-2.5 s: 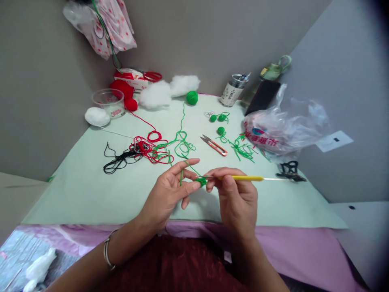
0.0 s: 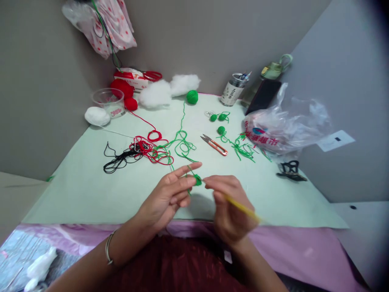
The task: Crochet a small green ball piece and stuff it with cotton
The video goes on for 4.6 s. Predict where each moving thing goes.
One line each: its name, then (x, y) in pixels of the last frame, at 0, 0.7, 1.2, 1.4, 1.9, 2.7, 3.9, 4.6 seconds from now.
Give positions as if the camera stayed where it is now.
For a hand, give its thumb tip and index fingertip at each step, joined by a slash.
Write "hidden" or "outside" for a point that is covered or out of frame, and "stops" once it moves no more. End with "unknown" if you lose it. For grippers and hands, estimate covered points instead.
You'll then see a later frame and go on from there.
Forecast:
yellow-handled crochet hook: (244, 210) (248, 183) (241, 179) (244, 177) (248, 203) (218, 215) (247, 206) (232, 205)
left hand: (201, 178)/(203, 166) (201, 178)/(201, 167) (202, 180)/(200, 164) (200, 180)/(200, 165) (201, 185)/(198, 164) (201, 176)/(203, 166) (201, 186)/(197, 161) (206, 186)/(202, 163)
right hand: (214, 189)/(203, 183) (221, 177)/(211, 177) (219, 175)/(209, 176) (226, 176)/(213, 178) (209, 190)/(199, 184) (204, 187)/(194, 181) (212, 192)/(202, 186) (205, 187)/(197, 180)

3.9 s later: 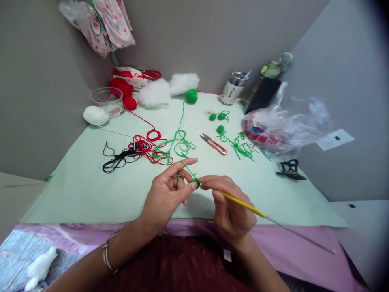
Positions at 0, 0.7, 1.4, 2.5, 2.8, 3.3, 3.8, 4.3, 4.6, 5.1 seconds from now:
yellow-handled crochet hook: (247, 205) (231, 205) (240, 177) (241, 187) (223, 212) (239, 189) (239, 172) (238, 176) (247, 195) (244, 181)
left hand: (200, 186)/(196, 161) (205, 185)/(201, 162) (200, 180)/(200, 166) (205, 184)/(202, 165) (201, 177)/(202, 167) (204, 181)/(203, 165) (201, 180)/(203, 168) (199, 179)/(200, 167) (198, 182)/(199, 168) (203, 179)/(202, 164)
right hand: (211, 192)/(201, 186) (204, 186)/(196, 179) (220, 174)/(210, 174) (215, 178)/(204, 177) (204, 186)/(196, 179) (210, 180)/(201, 178) (225, 171)/(216, 175) (220, 174)/(209, 175) (217, 185)/(205, 180) (220, 176)/(209, 177)

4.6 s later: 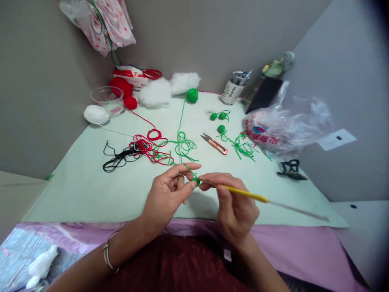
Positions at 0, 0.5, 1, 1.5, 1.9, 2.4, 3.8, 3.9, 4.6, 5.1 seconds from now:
yellow-handled crochet hook: (248, 195) (246, 180) (252, 187) (239, 175) (250, 185) (227, 210) (240, 173) (241, 173) (222, 215) (229, 203)
right hand: (218, 185)/(206, 179) (221, 175)/(210, 176) (220, 177)/(211, 174) (221, 173)/(210, 173) (224, 180)/(211, 178) (203, 189)/(193, 181) (223, 173)/(211, 173) (224, 173)/(212, 175) (205, 189)/(195, 181) (203, 184)/(195, 177)

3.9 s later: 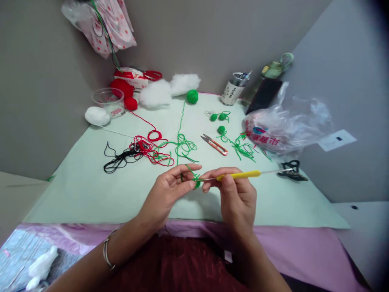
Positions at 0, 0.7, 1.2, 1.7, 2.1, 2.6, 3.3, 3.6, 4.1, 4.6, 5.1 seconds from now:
yellow-handled crochet hook: (241, 174) (222, 216) (229, 204) (234, 182) (249, 200) (240, 177) (210, 221) (244, 180) (245, 188) (241, 178) (246, 181)
small green crochet piece with working yarn: (197, 182) (196, 178) (199, 180) (201, 183) (196, 178) (200, 183) (198, 181) (197, 180) (193, 176) (198, 181) (196, 182)
left hand: (199, 181)/(200, 168) (199, 177)/(201, 166) (203, 181)/(200, 163) (206, 182)/(201, 163) (200, 177)/(196, 166) (206, 181)/(201, 160) (204, 183)/(198, 160) (203, 178)/(200, 162) (200, 175)/(202, 166) (200, 181)/(201, 169) (197, 179)/(199, 170)
right hand: (224, 174)/(212, 176) (206, 190)/(195, 182) (203, 186)/(195, 178) (210, 177)/(201, 176) (219, 185)/(209, 179) (224, 175)/(211, 176) (199, 192)/(190, 186) (222, 175)/(211, 175) (215, 178)/(207, 175) (218, 175)/(210, 174) (223, 178)/(211, 178)

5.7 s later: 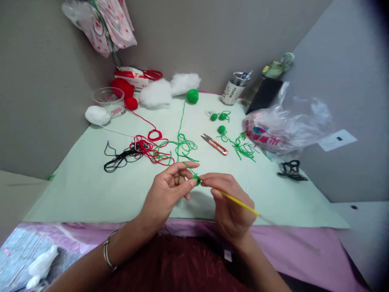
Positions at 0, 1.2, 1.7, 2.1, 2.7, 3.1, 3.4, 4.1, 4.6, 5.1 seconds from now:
yellow-handled crochet hook: (244, 205) (219, 208) (237, 183) (239, 177) (249, 192) (212, 221) (242, 180) (239, 179) (248, 187) (242, 181)
right hand: (208, 189)/(198, 184) (202, 185)/(194, 176) (215, 175)/(206, 175) (222, 174)/(211, 174) (220, 185)/(209, 181) (199, 192)/(189, 186) (220, 175)/(210, 176) (218, 175)/(207, 173) (226, 179)/(213, 177) (221, 175)/(207, 175)

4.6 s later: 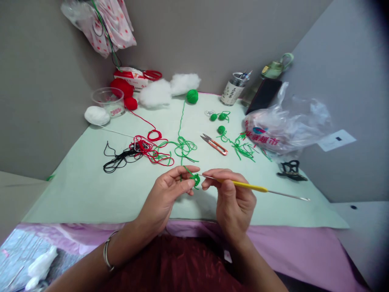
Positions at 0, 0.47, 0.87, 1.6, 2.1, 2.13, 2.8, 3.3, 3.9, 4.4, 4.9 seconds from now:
yellow-handled crochet hook: (248, 187) (242, 181) (244, 178) (231, 213) (246, 183) (244, 187) (242, 180) (240, 176) (239, 215) (215, 219) (240, 181)
right hand: (226, 179)/(213, 177) (221, 176)/(207, 175) (227, 176)/(212, 178) (202, 191)/(191, 185) (221, 178)/(210, 179) (219, 178)/(208, 179) (219, 174)/(210, 175) (222, 174)/(209, 175) (202, 196)/(192, 190) (198, 191)/(188, 184) (216, 178)/(206, 180)

